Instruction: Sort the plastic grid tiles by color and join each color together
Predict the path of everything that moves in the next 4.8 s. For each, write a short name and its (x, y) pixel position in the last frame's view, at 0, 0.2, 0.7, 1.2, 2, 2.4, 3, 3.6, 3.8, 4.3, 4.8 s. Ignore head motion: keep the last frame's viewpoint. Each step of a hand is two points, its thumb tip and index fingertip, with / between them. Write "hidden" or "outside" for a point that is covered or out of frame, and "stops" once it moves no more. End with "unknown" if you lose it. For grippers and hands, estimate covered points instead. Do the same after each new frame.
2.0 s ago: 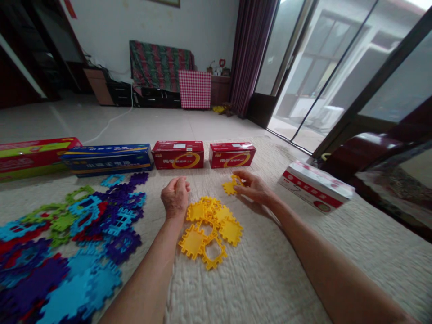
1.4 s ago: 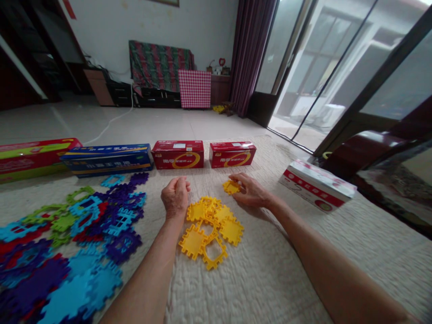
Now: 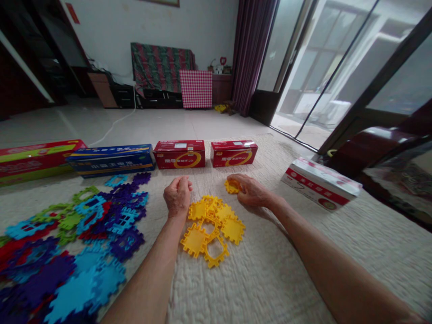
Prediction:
solid yellow tile: (198, 211) (198, 211) (198, 211) (195, 211) (240, 201) (241, 204) (238, 182) stops
right hand: (243, 194)/(227, 182) (243, 194)/(226, 183) (245, 191)/(230, 177) (206, 222)/(196, 215) (246, 199)/(237, 195) (245, 213)/(238, 203) (240, 187)/(235, 178) (244, 190)/(232, 178) (244, 190)/(232, 179) (242, 188)/(231, 175) (218, 199)/(213, 198)

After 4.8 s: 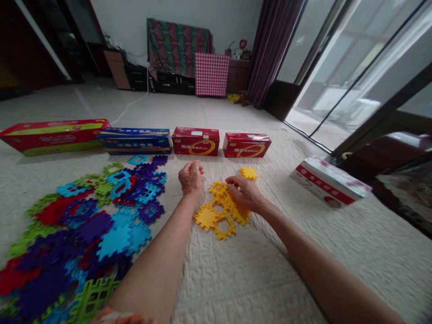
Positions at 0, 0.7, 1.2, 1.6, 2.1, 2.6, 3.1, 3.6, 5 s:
solid yellow tile: (207, 217) (207, 217) (207, 217) (199, 224) (229, 194) (256, 197) (251, 173) (249, 173) (251, 170)
left hand: (198, 162)/(201, 165) (195, 181)/(198, 177) (193, 181)/(198, 177) (190, 178)/(193, 173) (191, 179)/(193, 174) stops
right hand: (229, 185)/(224, 184) (246, 198)/(239, 195) (242, 206)/(235, 201) (210, 242)/(198, 226) (235, 203)/(226, 195) (260, 197)/(259, 183) (258, 182)/(252, 168) (251, 178)/(247, 166) (224, 194)/(217, 188)

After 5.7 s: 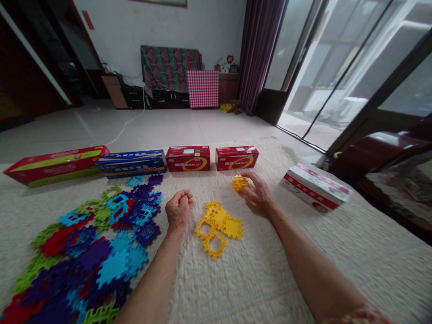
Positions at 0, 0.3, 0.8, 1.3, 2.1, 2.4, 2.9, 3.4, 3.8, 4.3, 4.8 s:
solid yellow tile: (233, 228) (233, 228) (233, 228) (237, 217) (244, 215) (245, 182) (242, 182) stops
solid yellow tile: (223, 219) (223, 219) (223, 219) (223, 219) (223, 219) (223, 219) (223, 219) (223, 219) (223, 218) (241, 192) (246, 189)
right hand: (244, 188)/(240, 178) (243, 187)/(240, 177) (228, 212)/(223, 207) (241, 221)/(239, 222) (245, 222)/(238, 209) (246, 191)/(240, 177) (244, 187)/(238, 175) (233, 201)/(226, 197) (220, 230)/(219, 209) (239, 202)/(242, 186) (243, 196)/(246, 182)

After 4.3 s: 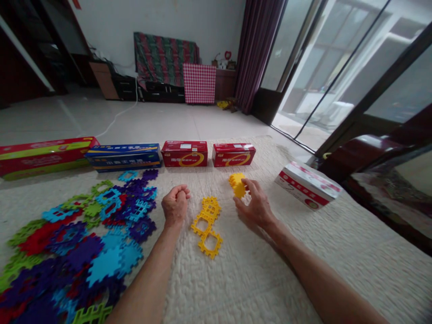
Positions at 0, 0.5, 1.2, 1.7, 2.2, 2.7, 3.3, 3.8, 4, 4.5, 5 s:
yellow open frame tile: (211, 243) (211, 243) (211, 243) (211, 243) (211, 243) (210, 246) (246, 209) (236, 207) (237, 207) (243, 192) (245, 185)
right hand: (236, 198)/(239, 182) (240, 192)/(244, 179) (239, 192)/(245, 179) (219, 203)/(216, 198) (219, 230)/(213, 226) (221, 243)/(205, 243) (253, 203)/(241, 199) (233, 211)/(235, 202) (235, 213)/(235, 205) (240, 200)/(241, 181) (243, 191)/(250, 182)

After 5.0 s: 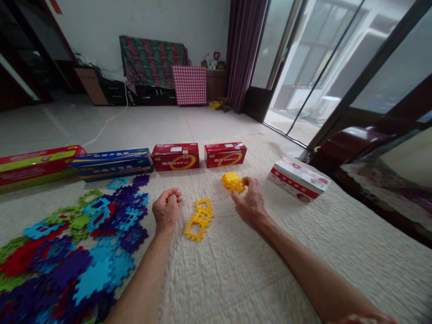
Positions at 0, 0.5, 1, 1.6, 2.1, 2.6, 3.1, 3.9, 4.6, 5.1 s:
yellow open frame tile: (203, 205) (203, 205) (203, 205) (203, 203) (212, 195) (227, 213) (236, 191) stops
right hand: (235, 190)/(241, 181) (233, 190)/(241, 182) (227, 198)/(225, 195) (207, 201)/(207, 200) (218, 197)/(219, 197) (227, 222)/(226, 206) (233, 199)/(238, 182) (233, 194)/(239, 179) (211, 218)/(205, 211) (212, 217)/(210, 217)

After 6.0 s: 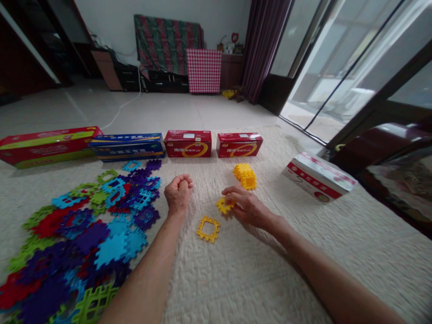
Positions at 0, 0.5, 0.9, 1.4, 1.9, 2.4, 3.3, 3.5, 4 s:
yellow window grid tile: (225, 205) (227, 205) (250, 183) (250, 183) (249, 182) (249, 182) (249, 182) (249, 182) hidden
yellow open frame tile: (208, 229) (208, 229) (208, 229) (208, 229) (208, 229) (208, 230) (233, 216) (232, 217) (250, 183)
right hand: (235, 205)/(227, 206) (224, 214)/(225, 200) (251, 194)/(245, 177) (257, 192)/(247, 177) (243, 204)/(233, 196) (215, 245)/(205, 232) (231, 219)/(233, 203) (232, 225)/(230, 212) (259, 193)/(247, 176)

